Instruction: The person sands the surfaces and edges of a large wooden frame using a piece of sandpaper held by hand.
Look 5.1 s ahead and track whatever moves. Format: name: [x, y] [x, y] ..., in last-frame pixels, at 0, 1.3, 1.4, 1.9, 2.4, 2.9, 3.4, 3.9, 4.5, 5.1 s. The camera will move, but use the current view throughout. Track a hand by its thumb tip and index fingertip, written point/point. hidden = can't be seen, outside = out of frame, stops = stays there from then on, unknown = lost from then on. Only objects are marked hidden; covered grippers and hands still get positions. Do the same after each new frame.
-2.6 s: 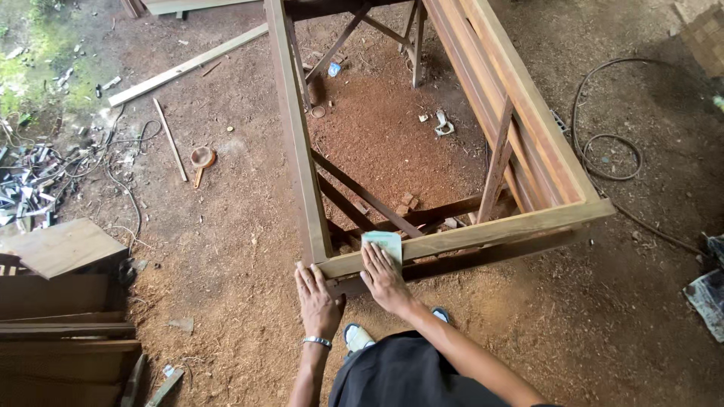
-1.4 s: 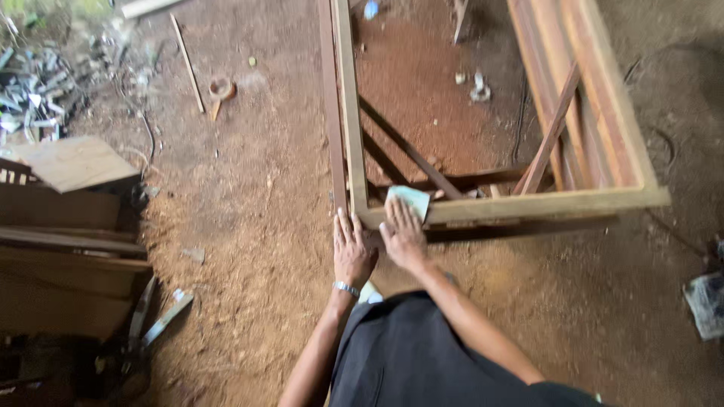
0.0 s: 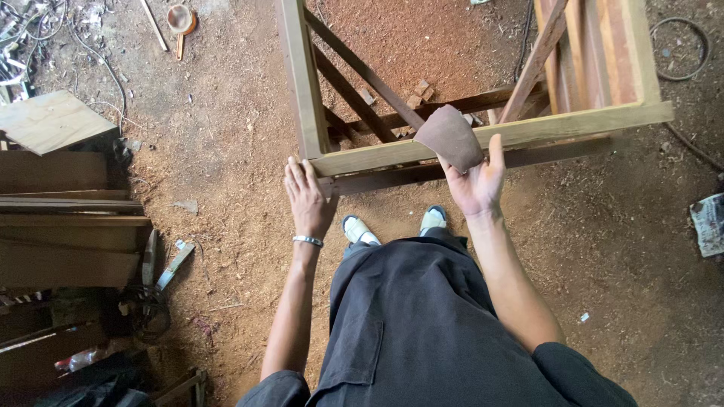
pale green-backed sandpaper piece: [450, 138] [535, 129] [542, 103] [570, 101] [584, 103] [626, 103] [627, 100] [561, 74] [530, 74] [470, 89]
left hand: [337, 188]/[302, 159] [312, 174]/[291, 150] [317, 170]/[291, 149] [316, 168]/[285, 148] [314, 166]/[285, 148] [306, 176]/[270, 154] [457, 207]/[453, 175] [597, 106]/[580, 78] [516, 112]/[490, 93] [434, 145]/[437, 107]
right hand: [500, 136]/[462, 122] [515, 135]/[515, 116] [516, 133]/[516, 116] [545, 121]/[556, 97] [561, 111]/[571, 95] [589, 120]/[602, 104] [601, 103]/[614, 85] [541, 119]/[539, 92] [523, 110]/[521, 84] [458, 128]/[457, 100]

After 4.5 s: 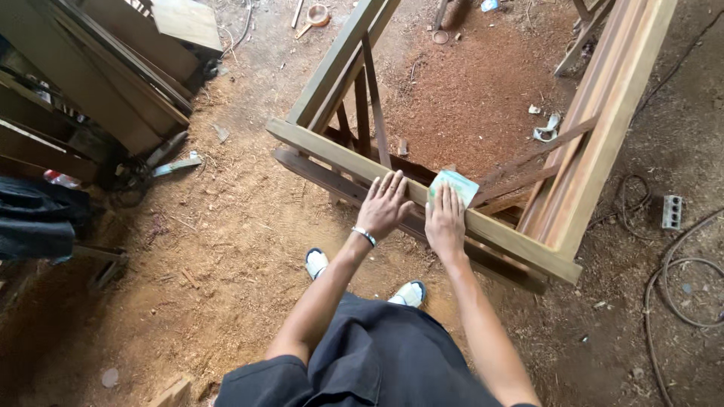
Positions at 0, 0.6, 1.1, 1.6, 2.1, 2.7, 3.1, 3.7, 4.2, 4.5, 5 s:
pale green-backed sandpaper piece: [452, 190] [401, 169] [371, 182] [364, 133] [349, 135] [361, 91] [355, 99] [333, 107] [344, 119] [337, 121] [332, 103]
left hand: [415, 208]/[407, 180] [350, 192]/[365, 164] [324, 192]/[337, 162] [329, 170]/[335, 140] [321, 151]/[322, 122] [307, 122]/[328, 106] [315, 89]/[325, 83] [325, 85]/[352, 73] [326, 75]/[351, 69] [322, 78]/[347, 72] [322, 89]/[344, 77]
right hand: [431, 214]/[443, 194] [375, 192]/[387, 171] [345, 188]/[362, 169] [342, 155]/[352, 135] [330, 142]/[338, 120] [328, 96]/[347, 86] [327, 100]/[347, 89] [317, 95]/[334, 91] [331, 96]/[346, 104] [331, 96]/[346, 107] [320, 86]/[337, 90]

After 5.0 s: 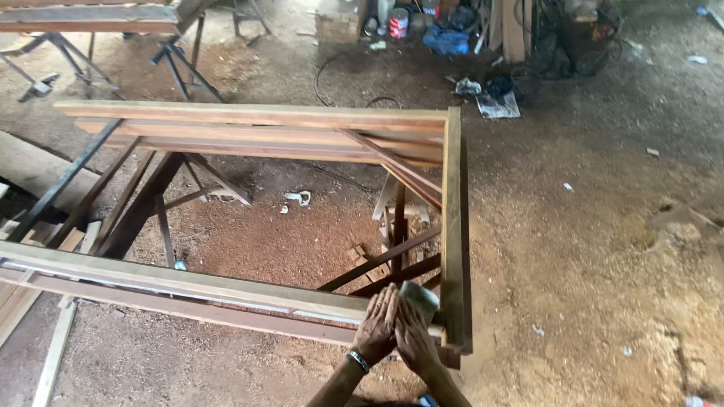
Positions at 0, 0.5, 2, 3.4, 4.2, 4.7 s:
pale green-backed sandpaper piece: [417, 302] [394, 296] [386, 303] [319, 258] [304, 327] [309, 314]
left hand: [400, 321]/[394, 287] [402, 324]/[406, 298] [390, 323]/[398, 301] [311, 283]/[332, 261] [303, 348]/[308, 316] [308, 332]/[319, 303]
right hand: [398, 322]/[399, 301] [416, 302]/[404, 309] [421, 299]/[419, 298] [382, 274]/[390, 288] [384, 341]/[397, 337] [380, 314]/[396, 332]

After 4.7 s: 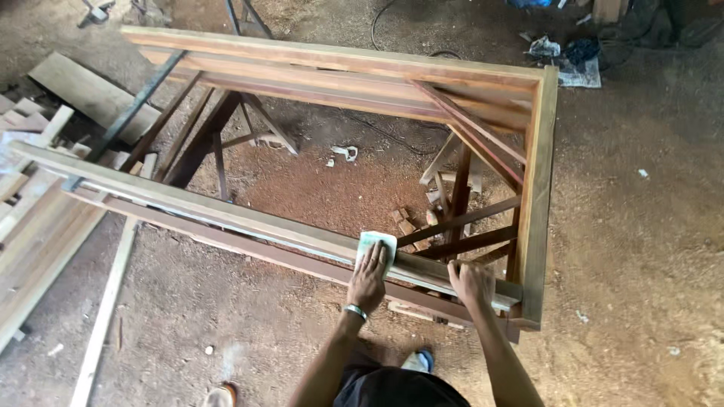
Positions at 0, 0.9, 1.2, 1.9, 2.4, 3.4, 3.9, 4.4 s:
pale green-backed sandpaper piece: [376, 250] [373, 232] [365, 222] [349, 221] [364, 239] [345, 273] [392, 303] [359, 224]
left hand: [374, 268]/[386, 240] [368, 258]/[377, 231] [357, 248]/[372, 223] [344, 242]/[353, 220] [361, 252]/[377, 234] [349, 291]/[358, 264] [395, 323]/[400, 292] [355, 241]/[360, 220]
right hand: [449, 258]/[466, 278] [418, 255]/[421, 241] [402, 260]/[401, 237] [397, 261]/[412, 240] [394, 268]/[414, 243] [416, 302]/[431, 268] [500, 344]/[517, 295] [443, 265]/[463, 238]

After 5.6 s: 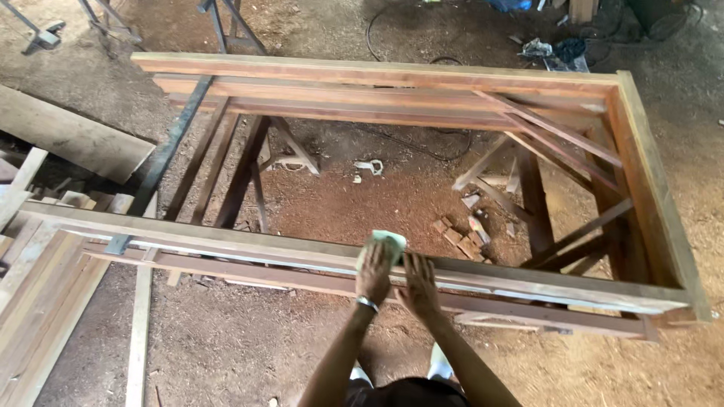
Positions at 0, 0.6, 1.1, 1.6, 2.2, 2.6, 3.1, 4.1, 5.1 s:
pale green-backed sandpaper piece: [385, 248] [380, 250] [374, 241] [380, 248] [370, 239] [374, 230] [375, 237] [350, 213] [332, 220]
left hand: [372, 277]/[384, 249] [380, 267]/[379, 246] [374, 262]/[374, 237] [378, 264]/[376, 238] [372, 260]/[366, 239] [374, 256]/[374, 231] [381, 250]/[380, 230] [341, 229]/[354, 209] [330, 236]/[332, 214]
right hand: [399, 290]/[409, 256] [402, 296]/[415, 257] [412, 293]/[420, 252] [418, 290]/[423, 250] [420, 293]/[424, 254] [418, 287]/[425, 251] [408, 288]/[415, 252] [370, 243]/[384, 216] [370, 267]/[386, 235]

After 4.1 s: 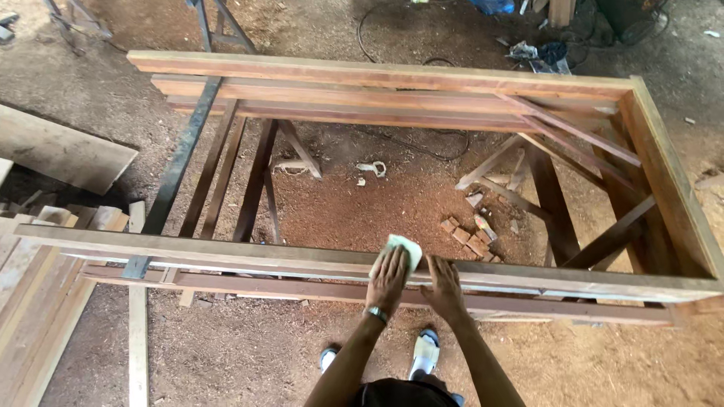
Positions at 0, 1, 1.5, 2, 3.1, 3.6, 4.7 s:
pale green-backed sandpaper piece: [399, 254] [381, 264] [385, 279] [385, 279] [360, 261] [390, 256] [336, 315]
left hand: [391, 272]/[405, 249] [382, 281]/[380, 258] [386, 298]/[383, 271] [382, 298]/[382, 271] [352, 291]/[347, 263] [383, 284]/[389, 255] [336, 334]/[338, 304]
right hand: [421, 284]/[433, 252] [427, 311]/[441, 272] [434, 320]/[443, 276] [431, 321]/[444, 278] [380, 303]/[388, 261] [413, 305]/[428, 262] [382, 350]/[392, 305]

